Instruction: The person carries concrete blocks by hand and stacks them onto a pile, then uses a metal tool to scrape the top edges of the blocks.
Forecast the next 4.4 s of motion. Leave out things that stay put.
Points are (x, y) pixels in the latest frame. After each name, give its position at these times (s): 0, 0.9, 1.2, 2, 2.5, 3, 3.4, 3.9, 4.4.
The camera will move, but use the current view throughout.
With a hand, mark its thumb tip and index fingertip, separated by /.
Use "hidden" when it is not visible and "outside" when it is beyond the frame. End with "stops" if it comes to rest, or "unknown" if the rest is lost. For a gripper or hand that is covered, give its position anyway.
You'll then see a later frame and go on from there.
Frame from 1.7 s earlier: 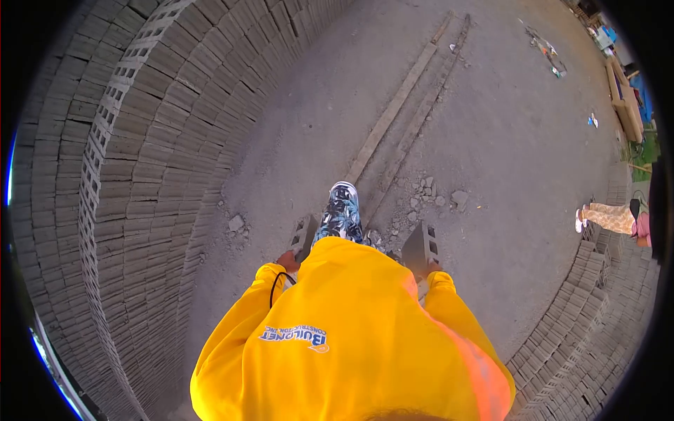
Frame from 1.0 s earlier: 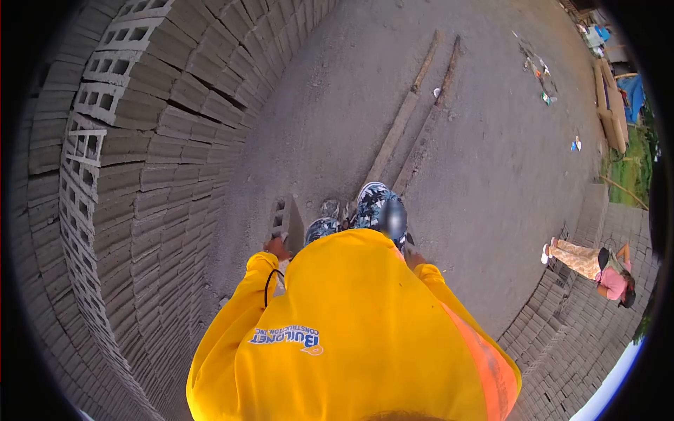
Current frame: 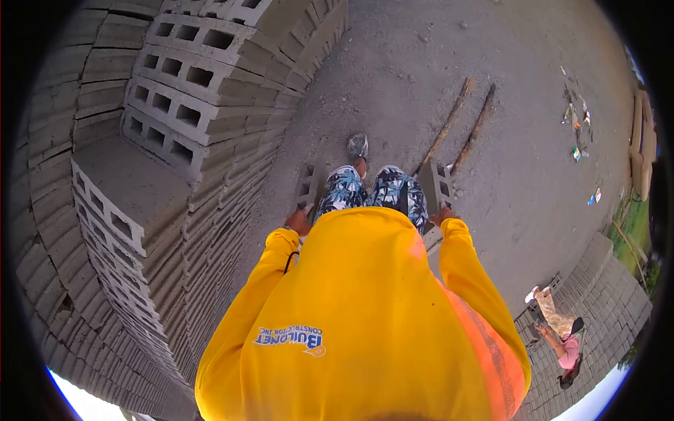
gray hollow concrete block: (309, 189) (339, 130) (346, 118) (298, 237) (99, 203) (84, 166) (89, 164) (80, 168) (81, 167)
gray hollow concrete block: (437, 187) (409, 98) (417, 96) stops
left hand: (318, 230)/(311, 207) (352, 157)/(346, 130) (363, 150)/(354, 120) (355, 312)/(320, 279) (173, 245)/(127, 225) (125, 167)/(99, 160) (129, 163)/(104, 156) (130, 164)/(103, 163) (129, 165)/(101, 163)
right hand: (430, 218)/(444, 201) (415, 89)/(416, 89) (365, 92)/(369, 84) (294, 208)/(294, 191) (100, 185)/(96, 167) (87, 152)/(87, 150) (93, 156)/(91, 147) (78, 157)/(69, 151) (76, 167)/(72, 159)

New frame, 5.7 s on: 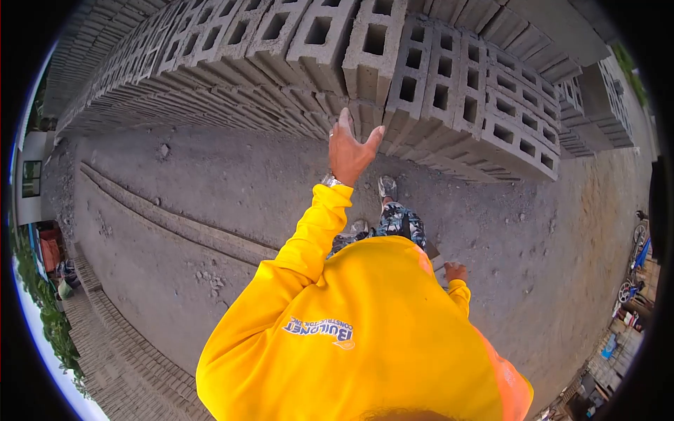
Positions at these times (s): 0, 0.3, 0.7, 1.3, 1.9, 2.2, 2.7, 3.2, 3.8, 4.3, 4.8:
gray hollow concrete block: (432, 250) (432, 250) (432, 250) (432, 250) (439, 249) (444, 247) (455, 240) (430, 248) (421, 263) (439, 160) (432, 15)
left hand: (376, 129)/(346, 110) (386, 136)/(376, 140) (385, 229)/(378, 230) (453, 266)/(450, 254) (445, 269)/(443, 257) (442, 272)/(445, 255) (469, 270)/(477, 249) (440, 281)/(447, 259) (411, 302)/(423, 275) (414, 273)/(431, 226) (457, 79)/(450, 37)
right hand: (444, 263)/(448, 265) (427, 305)/(431, 304) (438, 327)/(439, 327) (467, 339)/(465, 340) (493, 315)/(489, 316) (479, 275)/(478, 274) (478, 230)/(473, 230) (443, 239)/(442, 237) (432, 255)/(437, 249) (462, 137)/(475, 131) (443, 6)/(444, 1)

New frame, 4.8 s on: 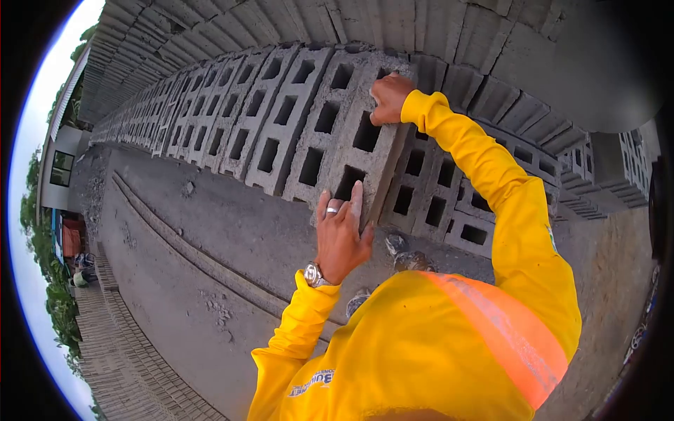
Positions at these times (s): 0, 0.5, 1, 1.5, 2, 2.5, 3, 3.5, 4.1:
ladder-shaped metal scraping tool: (168, 114) (168, 114) (168, 114) (168, 114) (168, 114) (168, 114) (168, 114) (168, 114) (166, 127)
left hand: (370, 224)/(361, 182) (380, 199)/(368, 163) (280, 267)/(276, 243) (353, 213)/(336, 186) (367, 213)/(354, 188) (378, 221)/(363, 195) (365, 238)/(344, 205) (167, 192)/(174, 189) (153, 151)/(160, 154)
right hand: (381, 117)/(388, 106) (376, 110)/(387, 99) (428, 164)/(432, 161) (436, 217)/(436, 218) (421, 237)/(424, 228) (452, 330)/(451, 331) (437, 305)/(437, 304) (385, 258)/(386, 257) (431, 244)/(432, 244)

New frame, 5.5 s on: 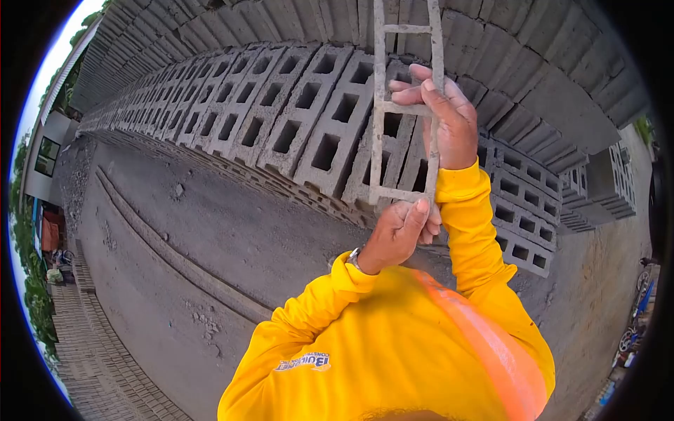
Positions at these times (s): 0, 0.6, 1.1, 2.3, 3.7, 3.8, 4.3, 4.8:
ladder-shaped metal scraping tool: (405, 100) (421, 99) (424, 97) (460, 92) (452, 96) (458, 90) (467, 78) (461, 80)
left hand: (420, 210)/(427, 228) (429, 192)/(425, 184) (426, 188)/(424, 181) (427, 188)/(425, 180) (429, 185)/(426, 178) (428, 185)/(426, 178) (424, 187)/(422, 180) (423, 192)/(416, 181)
right hand: (434, 84)/(418, 65) (446, 121)/(435, 101) (441, 111)/(435, 96) (472, 117)/(468, 105) (474, 114)/(469, 102) (476, 108)/(471, 97) (483, 83)/(482, 84) (480, 89)/(479, 85)

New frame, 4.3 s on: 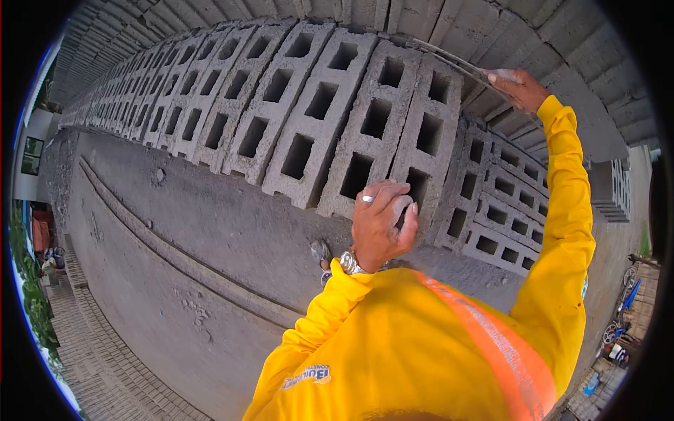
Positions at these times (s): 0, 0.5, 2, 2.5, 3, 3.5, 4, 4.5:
ladder-shaped metal scraping tool: (472, 69) (459, 73) (246, 40) (395, 49) (511, 200) (487, 255) (245, 134) (245, 134)
left hand: (412, 209)/(410, 201) (410, 216)/(403, 204) (400, 232)/(398, 205) (404, 229)/(398, 215) (404, 228)/(406, 220) (289, 287)/(290, 287) (244, 333)/(249, 332) (201, 284)/(205, 283)
right hand: (493, 81)/(490, 79) (490, 89)/(487, 82) (269, 48)/(283, 38) (417, 75)/(431, 79) (514, 203)/(511, 194) (511, 249)/(506, 225) (303, 74)/(320, 64) (116, 182)/(118, 172)

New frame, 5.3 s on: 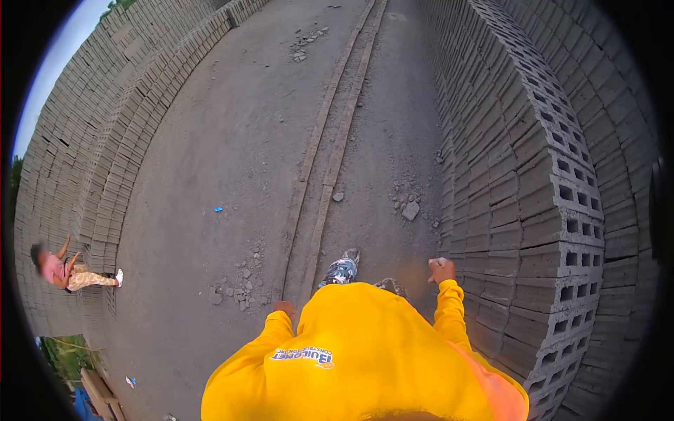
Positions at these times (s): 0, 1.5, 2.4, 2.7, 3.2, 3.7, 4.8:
left hand: (293, 301)/(295, 305) outside/(387, 0) outside outside outside outside outside
right hand: (430, 263)/(431, 264) (428, 1)/(427, 4) outside outside outside outside outside

